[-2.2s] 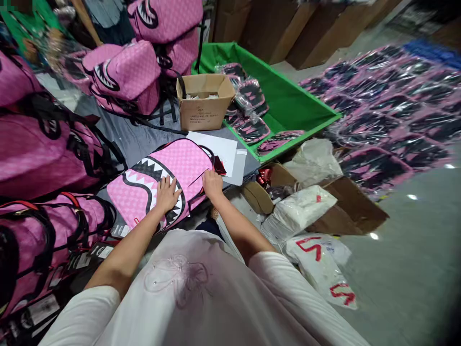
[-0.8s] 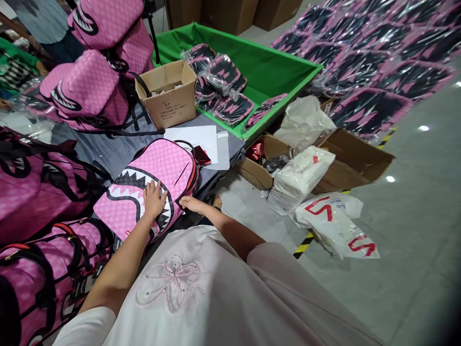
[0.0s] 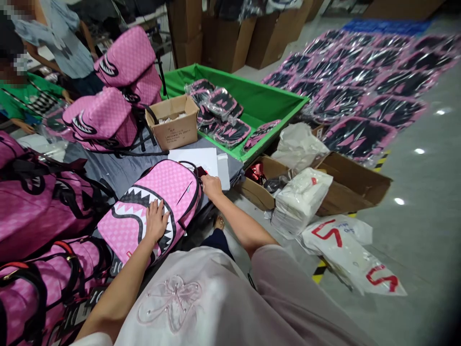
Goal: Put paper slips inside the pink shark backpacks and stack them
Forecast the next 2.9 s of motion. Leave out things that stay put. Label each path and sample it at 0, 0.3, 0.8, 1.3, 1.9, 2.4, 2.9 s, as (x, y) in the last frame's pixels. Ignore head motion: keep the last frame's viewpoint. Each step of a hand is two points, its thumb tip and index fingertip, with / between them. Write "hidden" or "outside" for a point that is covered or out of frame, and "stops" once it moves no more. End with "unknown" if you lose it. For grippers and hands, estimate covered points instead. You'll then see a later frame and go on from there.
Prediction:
pink shark backpack with red lining: (153, 210) (126, 222) (106, 256) (99, 266) (93, 283) (77, 268) (75, 286)
left hand: (167, 213)/(162, 202) (175, 207)/(142, 192) (97, 278)/(73, 262) (19, 314)/(25, 297) outside/(18, 303) outside/(1, 306) outside/(29, 263)
right hand: (206, 182)/(204, 183) (163, 184)/(165, 188) (113, 156)/(123, 165) (76, 174)/(84, 177) (84, 203)/(97, 202) (56, 196)/(59, 203) (57, 194)/(69, 199)

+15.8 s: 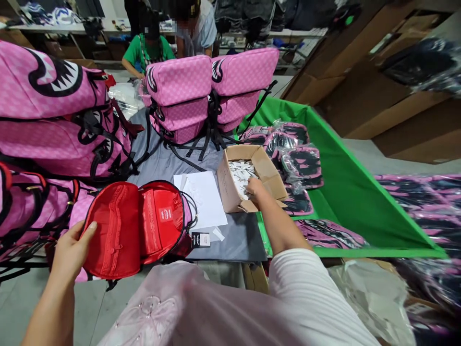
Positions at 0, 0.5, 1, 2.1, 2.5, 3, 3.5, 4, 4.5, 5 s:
pink shark backpack with red lining: (133, 229) (134, 224) (123, 225) (122, 227) (123, 223) (126, 221) (129, 221) (133, 223) stops
small cardboard box of white packets: (249, 178) (249, 178) (249, 178) (249, 178) (249, 178) (249, 178) (249, 178) (249, 166) (247, 162) (247, 162)
left hand: (100, 224)/(98, 222) (104, 223)/(103, 217) (83, 223)/(86, 226) (77, 225)/(85, 225) (80, 221)/(88, 222) (84, 216)/(87, 220) (89, 219)/(85, 219) (95, 219)/(89, 215) (94, 222)/(88, 219) (92, 224)/(86, 220)
right hand: (249, 188)/(247, 185) (242, 166)/(243, 163) unknown

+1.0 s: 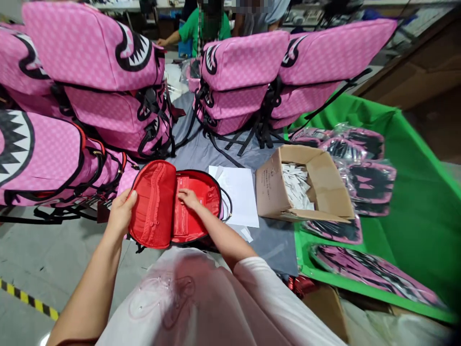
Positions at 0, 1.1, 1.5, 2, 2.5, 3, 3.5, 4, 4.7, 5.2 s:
small cardboard box of white packets: (301, 185) (301, 185) (301, 185) (301, 185) (301, 185) (299, 172) (296, 168) stops

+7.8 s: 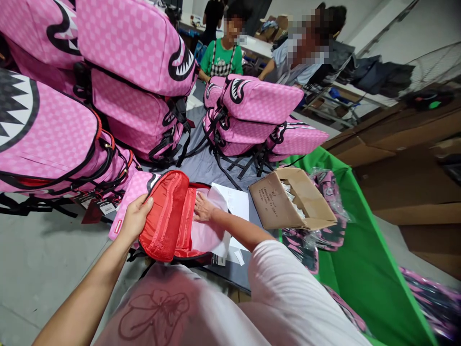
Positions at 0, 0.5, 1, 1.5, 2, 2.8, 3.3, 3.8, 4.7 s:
thin white paper sheet: (210, 223) (209, 217) (211, 219) (212, 215) (204, 223) (205, 224) (205, 220) (201, 216) (202, 216)
left hand: (157, 199)/(158, 197) (156, 199)/(157, 198) (158, 200)/(158, 198) (160, 200)/(160, 198) (153, 200)/(154, 198) (191, 202)/(187, 201) (202, 227)/(203, 212) (201, 225)/(203, 211) (208, 239)/(210, 218)
right hand: (191, 220)/(188, 205) (192, 221)/(189, 208) (189, 238)/(184, 216) (184, 240)/(179, 220) (186, 237)/(182, 213) (204, 221)/(206, 214) (224, 220)/(224, 222) (210, 230)/(212, 229) (222, 231)/(225, 229)

